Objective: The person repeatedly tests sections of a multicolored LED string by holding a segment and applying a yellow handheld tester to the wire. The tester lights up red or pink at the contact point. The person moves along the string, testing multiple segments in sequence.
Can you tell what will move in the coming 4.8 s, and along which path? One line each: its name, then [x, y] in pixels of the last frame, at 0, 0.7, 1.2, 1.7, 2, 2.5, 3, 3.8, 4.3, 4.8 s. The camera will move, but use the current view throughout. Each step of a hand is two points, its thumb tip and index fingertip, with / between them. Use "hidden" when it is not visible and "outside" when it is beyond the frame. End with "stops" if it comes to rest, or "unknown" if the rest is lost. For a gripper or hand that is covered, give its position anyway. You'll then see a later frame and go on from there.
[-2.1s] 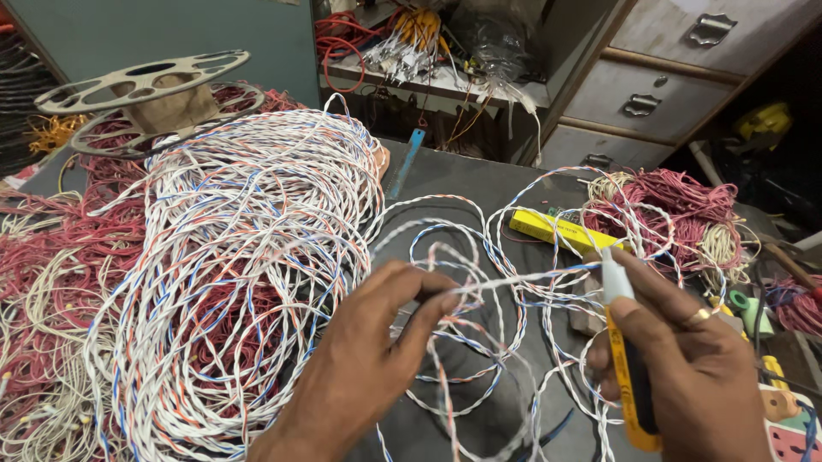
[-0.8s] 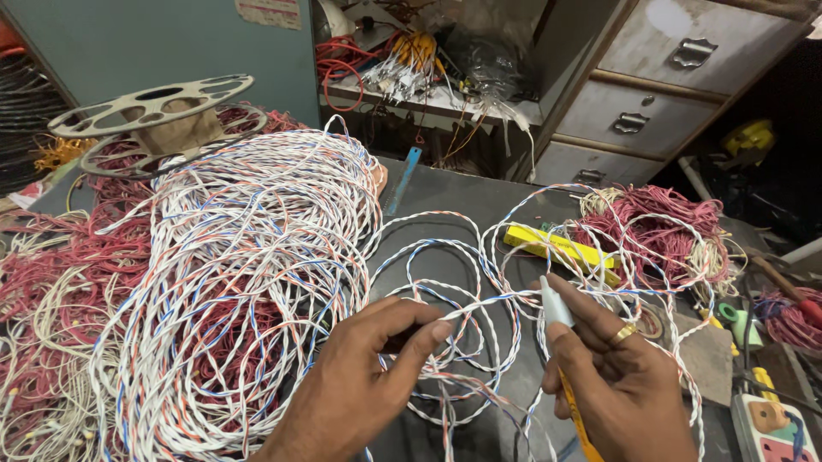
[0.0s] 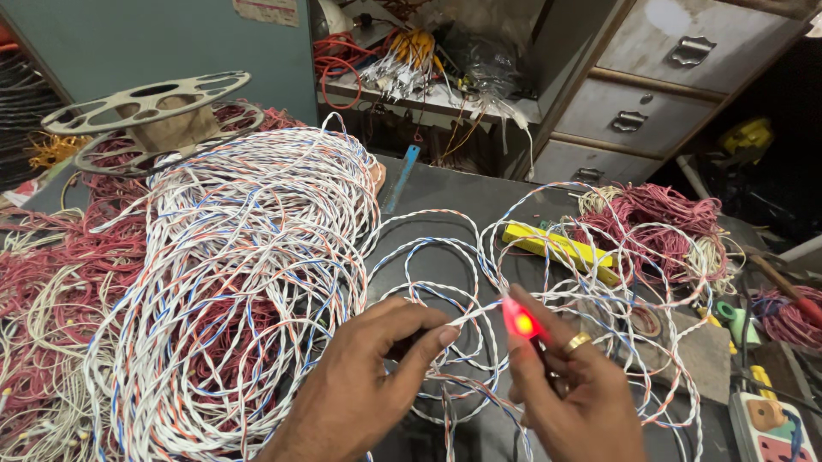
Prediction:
yellow and black voltage tester pen: [534, 353] [628, 362] [577, 364] [553, 343] [560, 347] [503, 365] [578, 358] [561, 347] [526, 359] [580, 362]
white twisted wire string with blue and orange stripes: [473, 314] [480, 309] [458, 290] [474, 317] [471, 312] [461, 333] [470, 314] [472, 309] [466, 328] [475, 318]
left hand: [445, 336]/[446, 327] [426, 341]/[417, 347] [409, 333]/[407, 332] [427, 355]/[430, 350] [421, 350]/[422, 342] [441, 351]/[437, 346] [415, 344]/[399, 335] [418, 343]/[415, 338] [440, 352]/[442, 338] [422, 343]/[409, 349]
right hand: [511, 347]/[519, 299] [622, 320]/[617, 279] [566, 331]/[569, 292] [536, 341]/[541, 301] [540, 333]/[545, 301] [483, 370]/[487, 318] [574, 331]/[569, 294] [542, 336]/[547, 293] [503, 359]/[506, 307] [568, 332]/[566, 289]

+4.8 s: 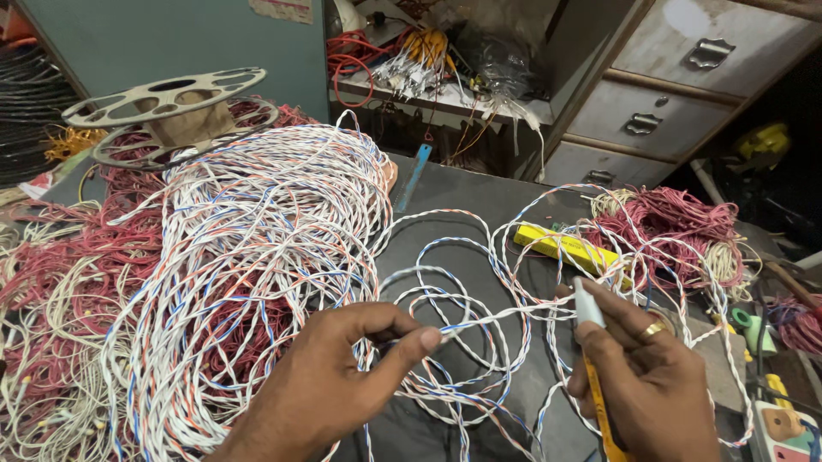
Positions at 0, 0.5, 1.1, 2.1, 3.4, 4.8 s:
yellow and black voltage tester pen: [592, 364] [505, 374] [566, 348] [506, 376] [504, 376] [546, 358]
white twisted wire string with blue and orange stripes: [488, 318] [469, 333] [491, 327] [454, 339] [457, 343] [469, 331]
left hand: [437, 342]/[423, 347] [460, 346]/[452, 341] [445, 352]/[446, 349] [428, 352]/[433, 344] [435, 357]/[437, 350] [426, 355]/[424, 351]
right hand: [581, 334]/[579, 291] [487, 383]/[488, 329] [552, 347]/[555, 300] [487, 378]/[490, 328] [489, 377]/[501, 345] [531, 356]/[526, 317]

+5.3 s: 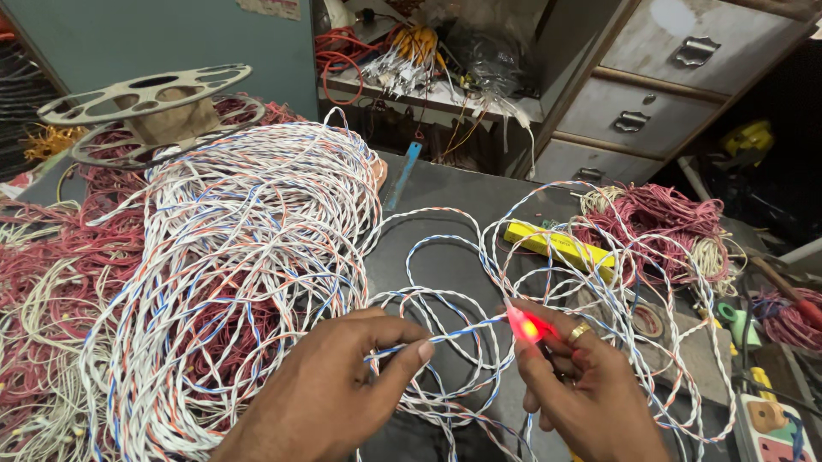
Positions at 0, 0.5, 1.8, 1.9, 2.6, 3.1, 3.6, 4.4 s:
yellow and black voltage tester pen: [539, 353] [477, 383] [489, 375] [508, 360] [485, 377] [542, 361] [506, 363] [547, 352]
white twisted wire string with blue and orange stripes: [462, 331] [439, 334] [450, 332] [461, 328] [449, 340] [468, 331] [459, 328] [461, 327]
left hand: [426, 350]/[424, 346] [427, 344]/[429, 334] [441, 345]/[429, 348] [438, 351]/[422, 358] [440, 350]/[436, 337] [439, 359]/[431, 362] [436, 344]/[435, 333] [440, 352]/[423, 355]
right hand: [520, 354]/[521, 312] [461, 388]/[456, 329] [471, 378]/[471, 321] [493, 356]/[495, 309] [465, 378]/[469, 326] [521, 344]/[523, 311] [488, 366]/[487, 320] [525, 343]/[524, 302]

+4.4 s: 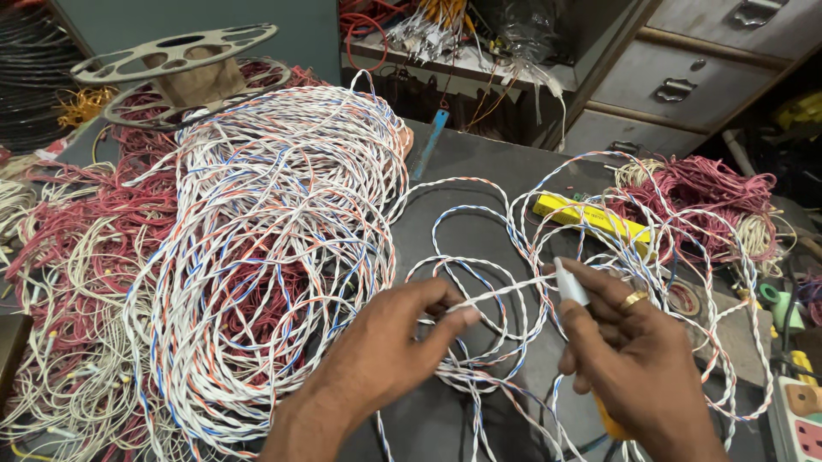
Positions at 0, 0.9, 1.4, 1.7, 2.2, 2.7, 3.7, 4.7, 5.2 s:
yellow and black voltage tester pen: [583, 321] [555, 331] [538, 337] [518, 349] [526, 346] [599, 315] [516, 352] [594, 321] [525, 350]
white twisted wire string with blue and orange stripes: [495, 293] [490, 287] [489, 295] [479, 301] [469, 311] [460, 275] [477, 305] [510, 300] [478, 300]
left hand: [475, 315]/[456, 318] [461, 304]/[457, 291] [471, 310]/[468, 301] [474, 313]/[466, 302] [471, 328]/[457, 319] [408, 301]/[373, 308] [473, 315]/[467, 304] [470, 318]/[464, 311] [467, 308]/[461, 298]
right hand: [561, 311]/[560, 270] [533, 324]/[536, 278] [511, 339]/[514, 284] [496, 351]/[495, 284] [503, 347]/[506, 289] [580, 309]/[586, 273] [497, 353]/[494, 293] [575, 309]/[584, 255] [500, 347]/[498, 280]

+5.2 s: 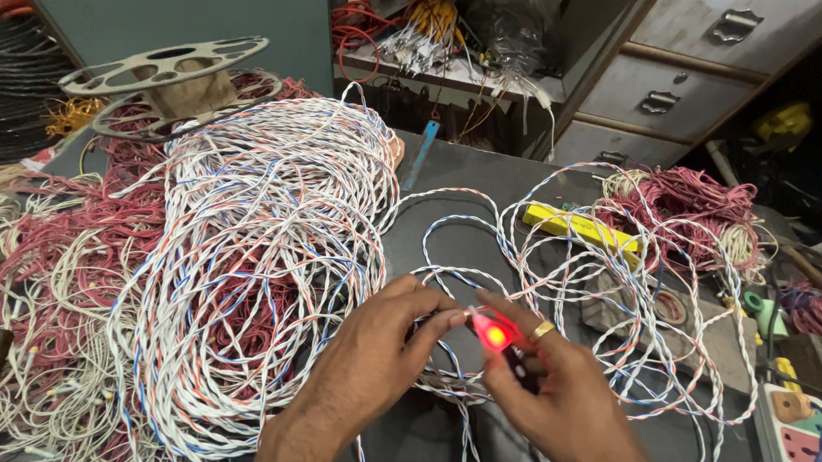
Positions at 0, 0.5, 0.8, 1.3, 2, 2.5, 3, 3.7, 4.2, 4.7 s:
yellow and black voltage tester pen: [512, 362] [557, 341] [567, 330] [556, 336] [518, 353] [518, 353] [520, 349] [533, 346] [509, 356] [588, 338]
white twisted wire string with blue and orange stripes: [466, 312] [477, 312] [472, 300] [455, 298] [453, 291] [473, 317] [481, 310] [485, 308] [472, 312] [494, 295]
left hand: [455, 321]/[449, 310] [445, 332]/[418, 350] [439, 318]/[407, 332] [408, 307]/[401, 306] [421, 304]/[421, 295] [453, 328]/[453, 317] [465, 317]/[459, 326] [460, 320]/[459, 323] [465, 320]/[455, 328] [461, 311]/[449, 308]
right hand: [488, 358]/[486, 292] [530, 338]/[533, 294] [549, 326]/[552, 286] [534, 333]/[539, 286] [491, 349]/[493, 305] [494, 348]/[490, 307] [503, 345]/[502, 308] [510, 343]/[511, 299] [490, 359]/[492, 311] [574, 318]/[576, 287]

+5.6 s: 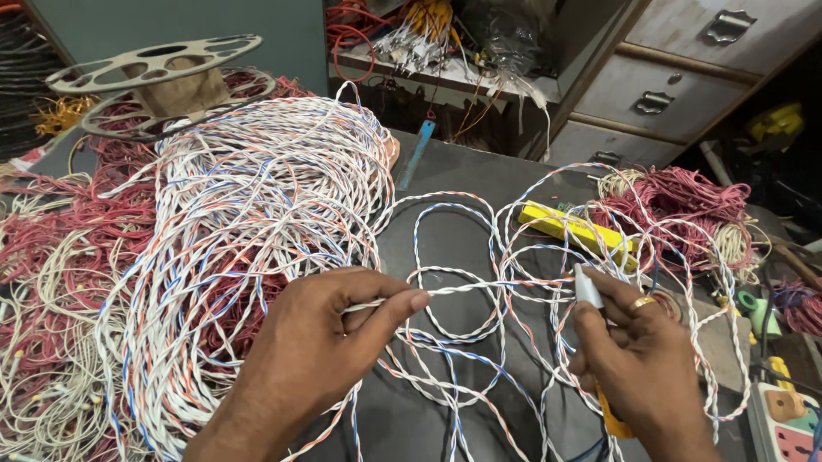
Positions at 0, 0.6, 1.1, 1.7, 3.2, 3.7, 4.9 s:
yellow and black voltage tester pen: [596, 334] [566, 333] [527, 342] [504, 350] [521, 348] [501, 349] [574, 337]
white twisted wire string with blue and orange stripes: [469, 287] [459, 286] [462, 294] [460, 306] [452, 288] [465, 307] [447, 276]
left hand: [410, 306]/[409, 295] [405, 298]/[410, 286] [423, 308]/[424, 294] [441, 318]/[436, 302] [416, 287]/[410, 294] [456, 310]/[457, 305] [392, 299]/[392, 293]
right hand: [578, 307]/[587, 279] [543, 324]/[547, 282] [504, 339]/[503, 283] [479, 356]/[480, 298] [493, 343]/[497, 291] [475, 355]/[479, 303] [553, 313]/[555, 277]

